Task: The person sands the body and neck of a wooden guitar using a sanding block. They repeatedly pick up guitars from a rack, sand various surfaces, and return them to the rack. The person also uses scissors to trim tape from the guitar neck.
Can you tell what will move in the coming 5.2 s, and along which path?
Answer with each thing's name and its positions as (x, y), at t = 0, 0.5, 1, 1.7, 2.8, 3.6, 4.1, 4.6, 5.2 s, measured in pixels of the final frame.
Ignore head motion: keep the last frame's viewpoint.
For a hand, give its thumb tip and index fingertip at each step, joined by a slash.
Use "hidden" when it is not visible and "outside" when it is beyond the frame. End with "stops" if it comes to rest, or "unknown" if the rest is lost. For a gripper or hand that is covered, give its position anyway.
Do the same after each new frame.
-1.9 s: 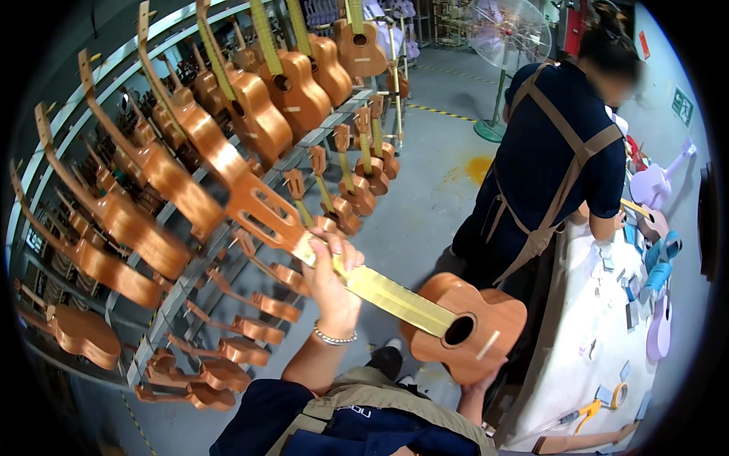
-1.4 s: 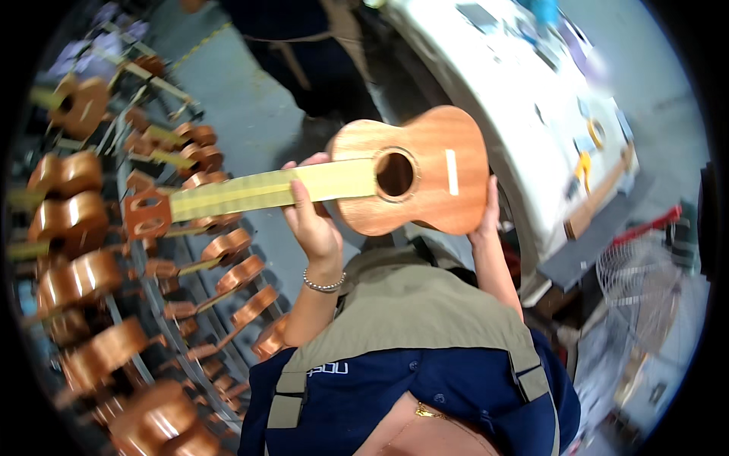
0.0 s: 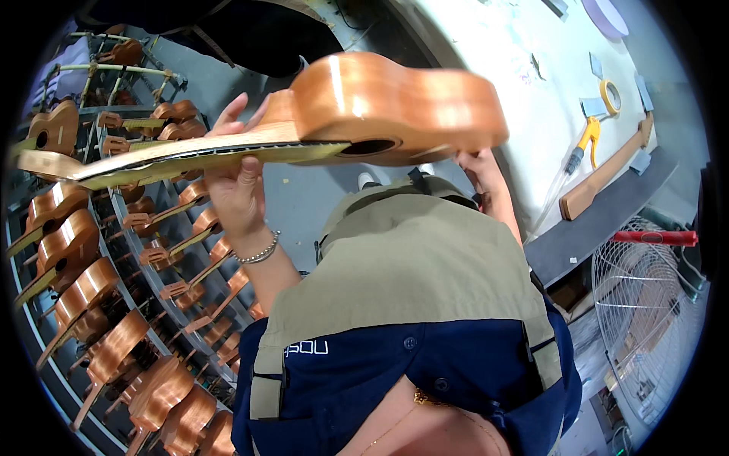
small wooden guitar with taped fretboard: (330, 125) (376, 111) (401, 100) (350, 121) outside outside hidden hidden hidden
gray-blue sandpaper sheet: (596, 65) (596, 65) (596, 65) hidden (586, 63) (596, 42) (577, 14) (579, 42) (566, 34)
left hand: (245, 155)/(240, 117) (391, 120)/(398, 88) (426, 106)/(438, 77) (265, 128)/(301, 83) outside unknown
right hand: (455, 152)/(454, 130) (425, 171)/(424, 147) (434, 172)/(435, 157) (420, 181)/(426, 166) (580, 66)/(590, 69) (607, 62)/(593, 52) (568, 40)/(581, 32) (552, 35)/(572, 24) (548, 20)/(561, 15)

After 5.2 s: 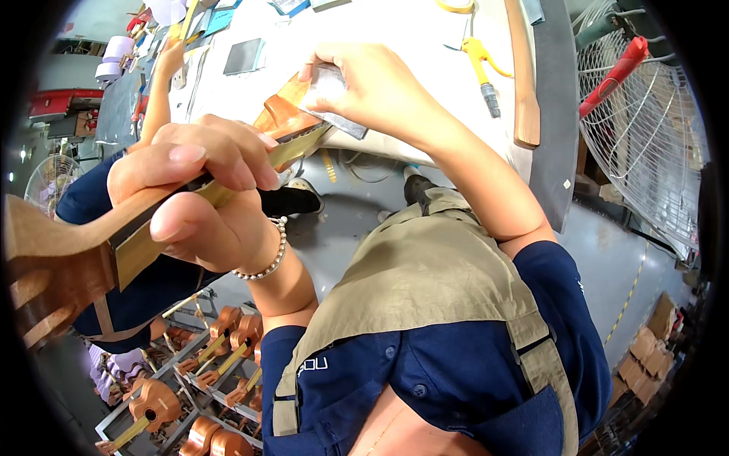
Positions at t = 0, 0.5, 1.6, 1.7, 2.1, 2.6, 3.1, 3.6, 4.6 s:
small wooden guitar with taped fretboard: (273, 131) (262, 126) (249, 114) (253, 109) (275, 111) (272, 111) (252, 114) (242, 103) (250, 94)
gray-blue sandpaper sheet: (333, 100) (326, 95) (345, 94) (337, 96) (297, 82) (304, 87) (318, 91) (312, 90) (442, 83)
left hand: (153, 269)/(180, 139) (154, 279)/(184, 149) (116, 241)/(172, 130) (120, 242)/(178, 128) (125, 266)/(164, 139) (130, 276)/(161, 153) (120, 267)/(152, 154) (106, 229)/(164, 130) (110, 167)/(122, 79)
right hand: (316, 101)/(316, 73) (318, 98)/(309, 81) (327, 97)/(330, 76) (316, 90)/(319, 74) (300, 86)/(301, 68) (297, 86)/(293, 74) (319, 97)/(313, 81) (307, 90)/(307, 73) (408, 81)/(419, 56)

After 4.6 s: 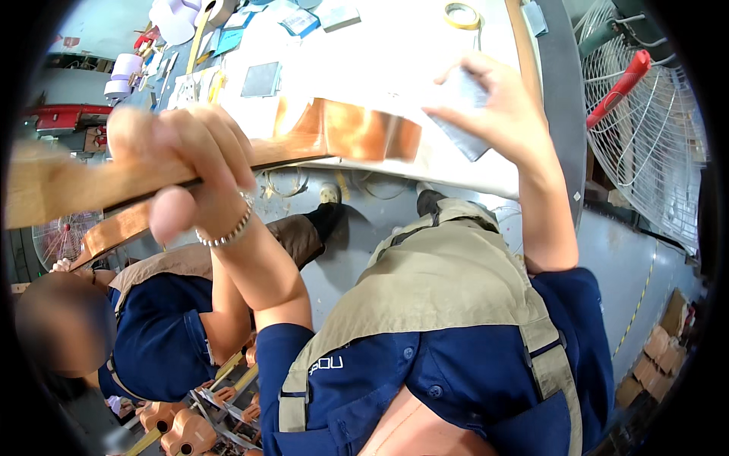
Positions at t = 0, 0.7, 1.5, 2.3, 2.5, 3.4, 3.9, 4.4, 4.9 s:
small wooden guitar with taped fretboard: (296, 139) (340, 122) (286, 143) (232, 228) (248, 222) (298, 190) (298, 182) (305, 183) (300, 189)
gray-blue sandpaper sheet: (461, 112) (445, 123) (425, 93) (372, 52) stops
light blue sandpaper piece: (464, 48) (464, 48) (464, 48) (419, 54) (337, 132) (278, 151) (274, 137) (307, 126) (371, 96)
left hand: (152, 211)/(154, 116) (155, 98)/(127, 35) (137, 266)/(108, 196) (177, 244)/(177, 232) (186, 265)/(188, 252) (190, 296)/(200, 293) (180, 285)/(187, 283) (191, 293)/(197, 294) (194, 299)/(204, 299)
right hand: (431, 111)/(439, 86) (423, 120)/(434, 101) (418, 82)/(423, 75) (428, 67)/(422, 49) (376, 152)/(355, 126) (343, 180)/(296, 160) (337, 163)/(288, 165) (339, 166)/(309, 134) (349, 124)/(336, 103)

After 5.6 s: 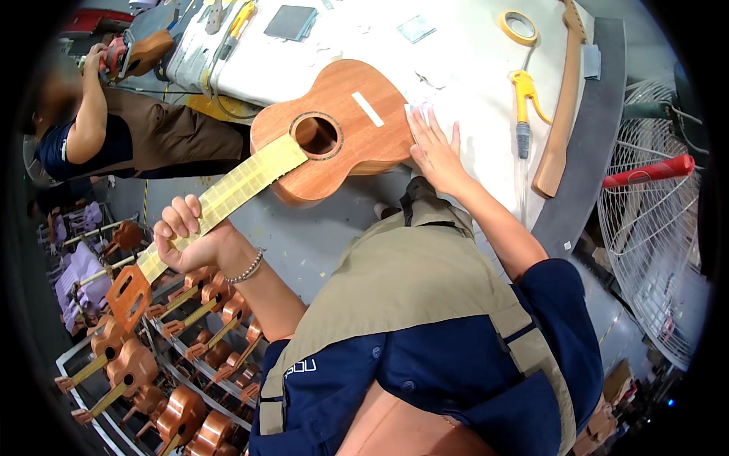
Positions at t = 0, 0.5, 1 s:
light blue sandpaper piece: (419, 117) (322, 145) (303, 173)
right hand: (395, 152)/(398, 113) (337, 198)/(327, 146) (359, 180)/(313, 179)

